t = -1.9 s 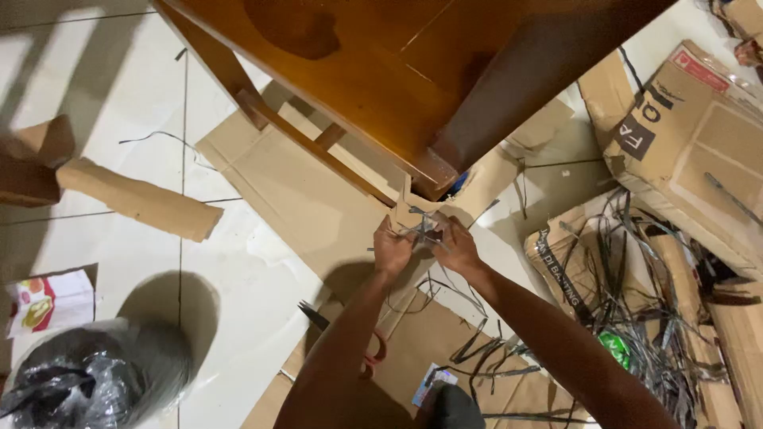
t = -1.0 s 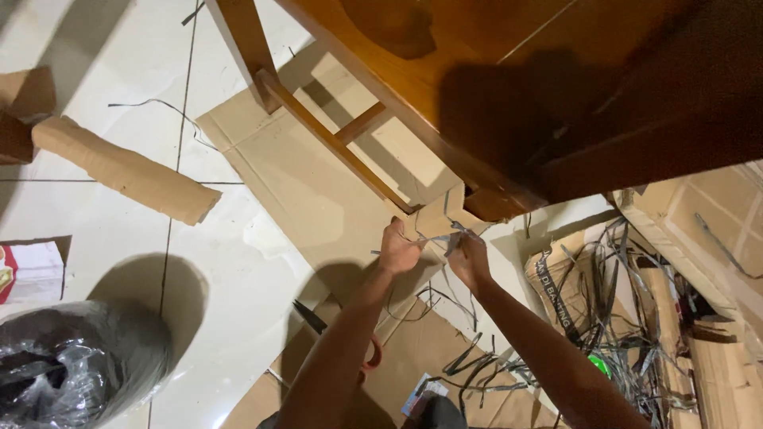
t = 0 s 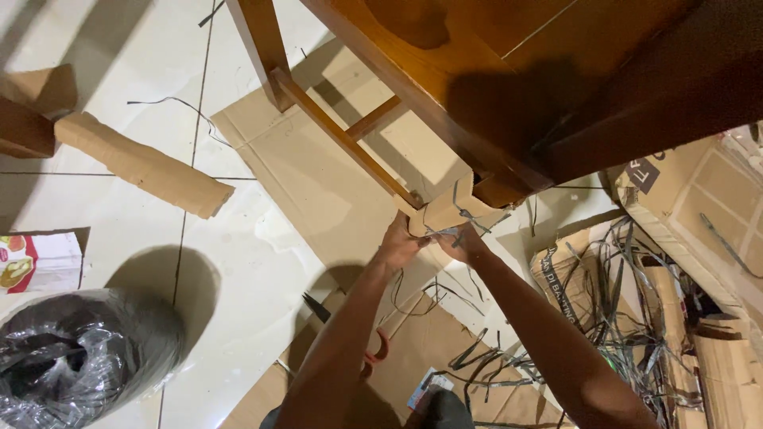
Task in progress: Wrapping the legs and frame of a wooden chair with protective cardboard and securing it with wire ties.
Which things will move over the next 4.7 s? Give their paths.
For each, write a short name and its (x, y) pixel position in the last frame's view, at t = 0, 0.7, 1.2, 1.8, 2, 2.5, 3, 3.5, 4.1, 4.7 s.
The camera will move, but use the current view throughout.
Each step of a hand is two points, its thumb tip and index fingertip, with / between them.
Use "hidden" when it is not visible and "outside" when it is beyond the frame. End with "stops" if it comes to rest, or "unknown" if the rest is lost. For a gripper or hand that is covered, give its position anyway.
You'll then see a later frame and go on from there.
thin grey wire tie: (432, 236) (423, 237) (417, 233) (423, 242) (428, 248) (438, 251) (434, 256) (433, 253) (424, 254) (422, 253)
left hand: (432, 245)/(427, 206) (434, 239)/(415, 203) (411, 216)/(413, 222) (401, 239)/(397, 250) (408, 245)/(405, 254) (436, 257)/(435, 258) (435, 255)/(433, 258) (431, 267)/(431, 259) (422, 264)/(425, 265) (411, 269)/(415, 269)
right hand: (432, 232)/(430, 219) (435, 224)/(422, 217) (449, 213)/(438, 211) (445, 244)/(452, 242) (456, 253)/(451, 252) (454, 252)/(451, 247) (440, 283)/(432, 277) (441, 260)/(436, 254) (433, 259)/(428, 252) (436, 267)/(422, 246)

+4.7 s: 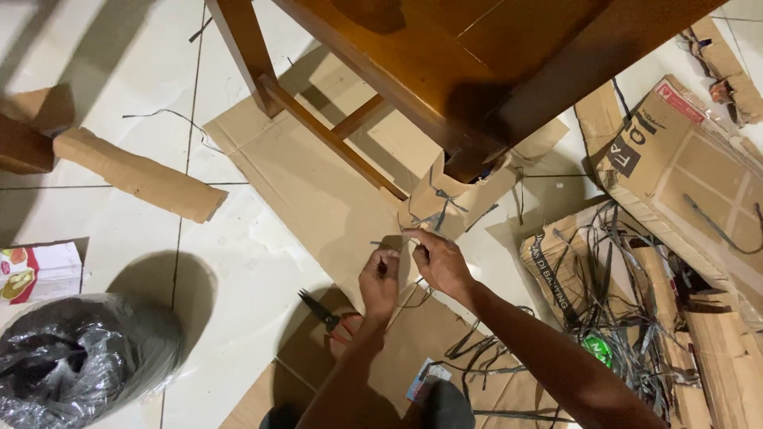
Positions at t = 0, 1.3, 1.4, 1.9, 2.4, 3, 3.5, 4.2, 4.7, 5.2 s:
left hand: (393, 256)/(398, 256) (397, 241)/(397, 252) (393, 238)/(396, 248) (396, 233)/(399, 240) (401, 250)/(401, 238) (393, 240)/(395, 251) (385, 230)/(388, 236) (377, 229)/(382, 236) (380, 213)/(383, 224) (374, 216)/(381, 221)
right hand: (416, 251)/(401, 232) (408, 248)/(401, 240) (408, 246)/(401, 240) (412, 242)/(410, 241) (409, 245)/(401, 241) (416, 242)/(405, 248) (426, 218)/(421, 217) (425, 219)/(421, 215) (424, 228)/(430, 235) (423, 256)/(425, 263)

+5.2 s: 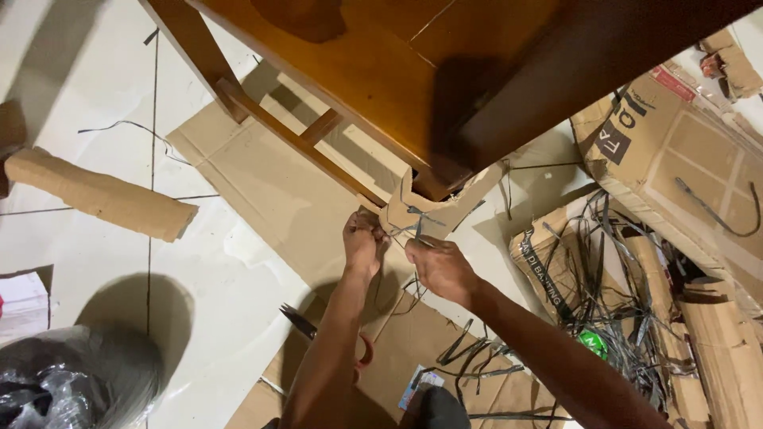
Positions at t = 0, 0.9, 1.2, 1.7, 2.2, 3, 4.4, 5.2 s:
thin grey wire tie: (398, 236) (396, 230) (409, 230) (424, 233) (421, 232) (422, 231) (417, 227) (410, 225)
left hand: (362, 216)/(369, 222) (366, 228)/(372, 243) (381, 231)/(392, 247) (423, 239)/(424, 245) (430, 248)/(429, 258) (414, 236)/(411, 237) (410, 249)/(412, 234) (399, 232)/(397, 230)
right hand: (415, 256)/(418, 264) (421, 219)/(418, 216) (431, 237)/(421, 223) (423, 241)/(420, 238) (416, 242)/(410, 230) (421, 240)/(416, 238) (416, 230)/(409, 230) (410, 227)/(405, 232)

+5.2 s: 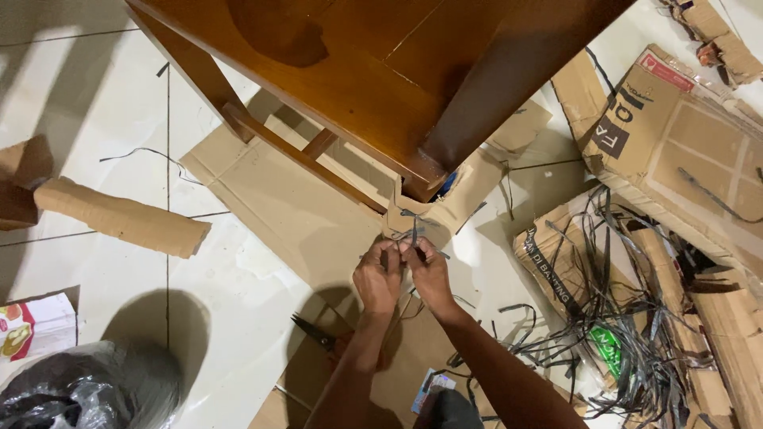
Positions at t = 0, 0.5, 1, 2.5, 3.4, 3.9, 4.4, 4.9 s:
wooden chair: (376, 77) (376, 77) (376, 77) (376, 77) (366, 47) (361, 14) (381, 31) (483, 214)
tied cardboard sleeve: (412, 217) (412, 217) (412, 217) (412, 217) (416, 202) (487, 144) (523, 142) (549, 172)
left hand: (394, 248)/(392, 246) (379, 246)/(383, 245) (384, 247)/(382, 248) (347, 224)/(341, 209) (351, 202)/(336, 180) (416, 176)/(395, 154) (367, 240)/(380, 202) (314, 302)/(325, 281)
right hand: (403, 243)/(399, 247) (420, 246)/(415, 246) (412, 260)/(406, 256) (411, 236)/(428, 209) (438, 184)/(427, 183) (500, 118)/(510, 128) (533, 124)/(544, 115) (470, 267)/(480, 251)

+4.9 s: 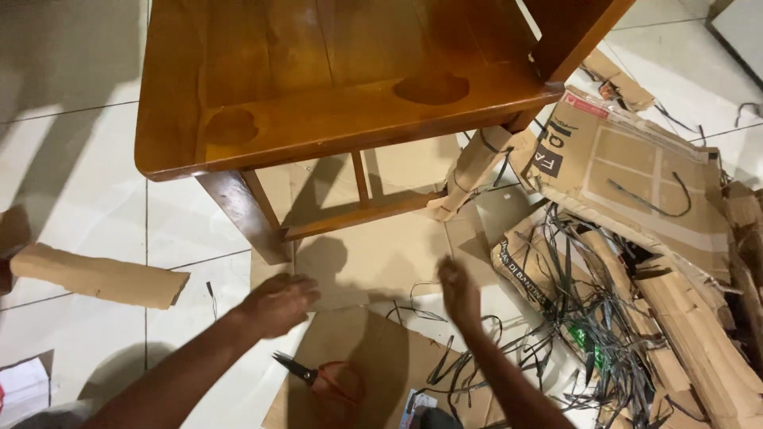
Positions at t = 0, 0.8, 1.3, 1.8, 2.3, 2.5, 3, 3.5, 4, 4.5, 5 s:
rolled cardboard with red and white print: (691, 328) (691, 328) (691, 328) (691, 328) (691, 328) (691, 328) (714, 344) (670, 328) (709, 339) (703, 339) (691, 376)
curved cardboard strip with blue print: hidden outside outside outside outside outside outside outside outside outside (762, 328)
left hand: (304, 315)/(313, 296) (404, 321)/(416, 316) (546, 417)/(551, 417) (519, 403)/(524, 396) (516, 375)/(529, 375) (527, 374)/(535, 372) (530, 371)/(537, 370) (571, 366)/(576, 357) (565, 365)/(568, 358) (561, 369)/(559, 363) (609, 384)/(610, 377)
right hand: (440, 272)/(447, 258) (430, 403)/(423, 386) outside outside outside/(637, 421) (714, 426)/(728, 422) (720, 406)/(731, 395) (637, 400)/(641, 396) (663, 389)/(691, 381) (684, 394)/(718, 388) outside/(735, 428)

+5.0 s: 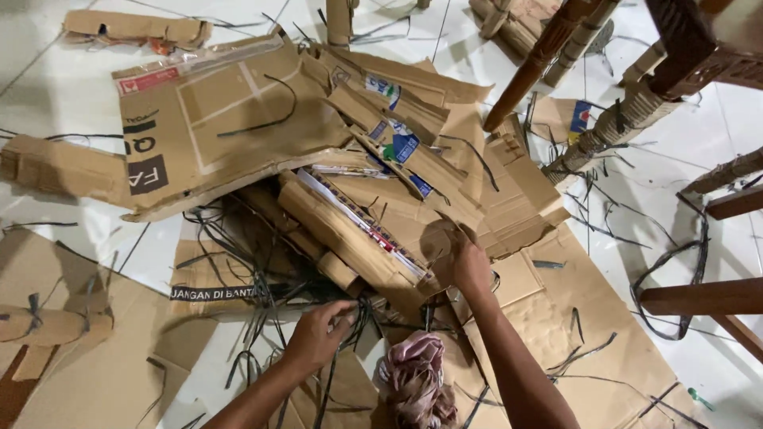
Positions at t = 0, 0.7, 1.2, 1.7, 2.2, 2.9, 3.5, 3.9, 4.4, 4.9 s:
curved cardboard strip with blue print: (405, 155) (327, 249) outside outside outside outside (359, 404) (378, 400) stops
narrow folded cardboard strip: hidden (432, 185) (432, 185) (432, 185) (432, 185) (432, 185) (432, 185) (411, 169) (353, 149) (180, 332)
left hand: (351, 321)/(355, 306) (328, 298)/(338, 274) outside outside outside outside (318, 385)/(326, 363) (326, 349)/(331, 327) (326, 298)/(323, 282) (231, 360)/(223, 356)
right hand: (451, 248)/(453, 235) (383, 350)/(380, 319) outside/(247, 390) outside outside (248, 420)/(246, 405) (413, 287)/(418, 280) (428, 247)/(430, 230) (402, 256)/(395, 252) (294, 367)/(307, 362)

